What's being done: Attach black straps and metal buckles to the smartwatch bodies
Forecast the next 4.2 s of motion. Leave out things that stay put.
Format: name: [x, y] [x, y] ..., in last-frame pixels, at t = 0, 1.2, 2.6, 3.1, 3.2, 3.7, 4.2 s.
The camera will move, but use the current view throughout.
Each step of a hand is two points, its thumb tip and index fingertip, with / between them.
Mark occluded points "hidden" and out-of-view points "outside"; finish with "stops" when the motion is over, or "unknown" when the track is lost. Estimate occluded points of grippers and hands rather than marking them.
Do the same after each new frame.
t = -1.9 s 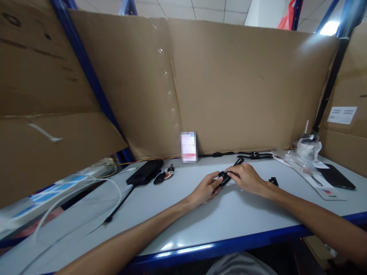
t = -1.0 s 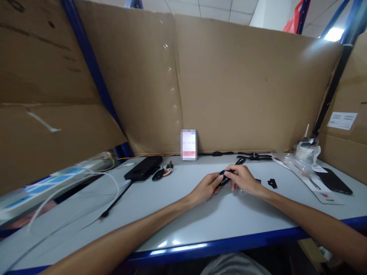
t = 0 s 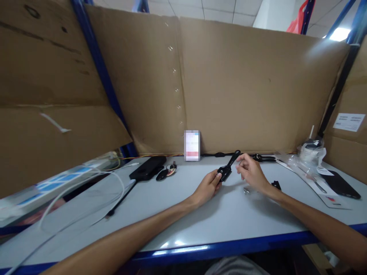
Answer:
black watch body with strap: hidden [225, 175] [229, 181] [228, 183] [229, 182] [229, 183] [227, 184]
right hand: [235, 168]/[235, 163] [240, 163]/[240, 167] [228, 176]/[227, 178] [228, 176]/[227, 179] [228, 176]/[227, 179] [228, 176]/[231, 179] [228, 177]/[225, 179]

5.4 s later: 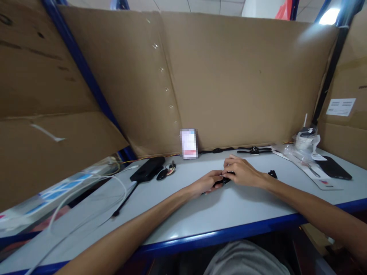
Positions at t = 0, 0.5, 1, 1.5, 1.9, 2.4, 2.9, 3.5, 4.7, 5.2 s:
left hand: [226, 178]/[227, 180] [226, 178]/[229, 178] [226, 179]/[229, 179] [225, 178]/[230, 179] [225, 179]/[231, 177] [225, 179]/[231, 177] [225, 179]/[231, 177] [224, 181]/[232, 174] [223, 182]/[230, 181] [224, 182]/[230, 182]
right hand: [225, 173]/[224, 178] [227, 171]/[227, 174] [227, 173]/[227, 179] [231, 175]/[225, 180] [233, 174]/[227, 179] [233, 173]/[225, 178] [234, 172]/[229, 176] [238, 167]/[232, 170] [229, 178]/[230, 173] [227, 178]/[227, 175]

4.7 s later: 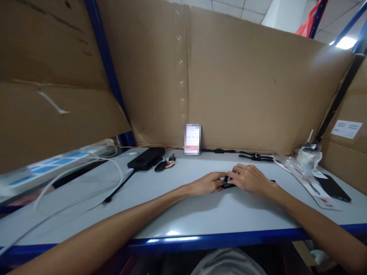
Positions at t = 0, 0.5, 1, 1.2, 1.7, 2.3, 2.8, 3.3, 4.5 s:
black watch body with strap: [227, 182] [228, 184] [232, 179] [241, 173] [256, 162] stops
black watch body with strap: [219, 151] [219, 151] [219, 151] [219, 151] [219, 151] [219, 151] [219, 151] [215, 168] [218, 182]
left hand: [223, 185]/[230, 186] [224, 185]/[230, 186] [230, 179]/[230, 173] [229, 170]/[228, 167] [230, 179]/[224, 183] [230, 181]/[222, 183] [225, 171]/[222, 174] [214, 158]/[213, 162] [217, 183]/[210, 182]
right hand: [230, 182]/[230, 177] [227, 181]/[227, 178] [229, 168]/[231, 173] [241, 159]/[242, 165] [262, 159]/[262, 163] [262, 155]/[259, 156] [224, 157]/[220, 155] [231, 167]/[221, 168] [267, 194]/[266, 185]

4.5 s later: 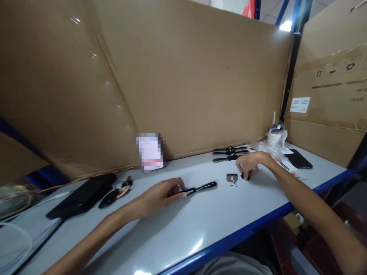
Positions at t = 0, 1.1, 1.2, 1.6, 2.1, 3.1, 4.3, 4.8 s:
black watch body with strap: [188, 192] [186, 188] [187, 187] [186, 187] [180, 180] [184, 177] [192, 175] [192, 176]
square metal buckle plate: [232, 177] [232, 177] [232, 177] [232, 177] [232, 177] [217, 182] [197, 179] [197, 181]
small black clip piece: [245, 176] [242, 168] [242, 168] [230, 179] [231, 179] [217, 172] stops
left hand: [188, 192]/[182, 194] [187, 193]/[181, 194] [188, 192]/[183, 194] [188, 185]/[182, 192] [184, 174]/[185, 180] [188, 177]/[189, 179] [198, 180]/[194, 191] [195, 180]/[192, 190]
right hand: [244, 184]/[243, 175] [235, 163]/[237, 162] [242, 163]/[246, 163] [227, 174]/[226, 174] [229, 184]/[233, 179] [220, 186]/[221, 178] [195, 184]/[204, 182] [195, 185]/[205, 185]

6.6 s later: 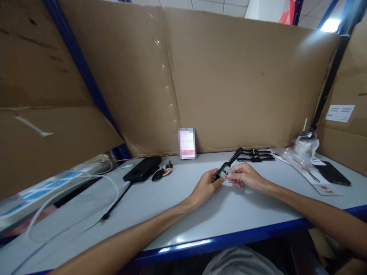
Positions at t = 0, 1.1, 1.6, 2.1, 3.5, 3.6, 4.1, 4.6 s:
square metal buckle plate: [226, 173] [226, 172] [220, 167] [224, 169] hidden hidden hidden hidden
small black clip piece: [241, 171] [241, 171] [241, 171] [242, 169] [222, 169] stops
left hand: [230, 177]/[223, 182] [230, 176]/[225, 186] [224, 170]/[217, 180] [226, 174]/[219, 183] [225, 174]/[218, 180] [225, 174]/[218, 181] stops
right hand: [226, 177]/[231, 182] [225, 175]/[234, 177] [242, 157]/[244, 163] [243, 174]/[244, 172] [221, 166]/[222, 166] [222, 163]/[223, 165] [222, 170]/[228, 173] [222, 170]/[227, 172]

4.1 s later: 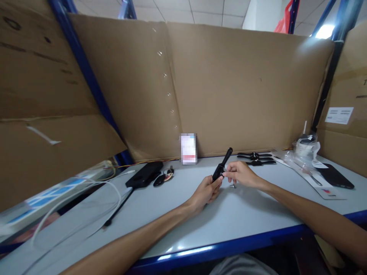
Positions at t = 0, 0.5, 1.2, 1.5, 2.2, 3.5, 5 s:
black watch body with strap: [219, 170] [218, 171] [217, 171] [218, 171] [218, 171] [221, 175] [224, 185]
small silver screw: [233, 186] [233, 186] [233, 186] [233, 186] [225, 171] hidden hidden
left hand: [227, 175]/[218, 186] [227, 176]/[216, 185] [226, 175]/[214, 186] [226, 175]/[214, 185] [226, 176]/[216, 185] [229, 179]/[219, 187] [228, 186]/[223, 192]
right hand: [223, 174]/[229, 177] [222, 174]/[228, 176] [233, 168]/[236, 172] [235, 189]/[236, 185] [226, 172]/[226, 172] [229, 176]/[225, 179] [227, 186]/[226, 184]

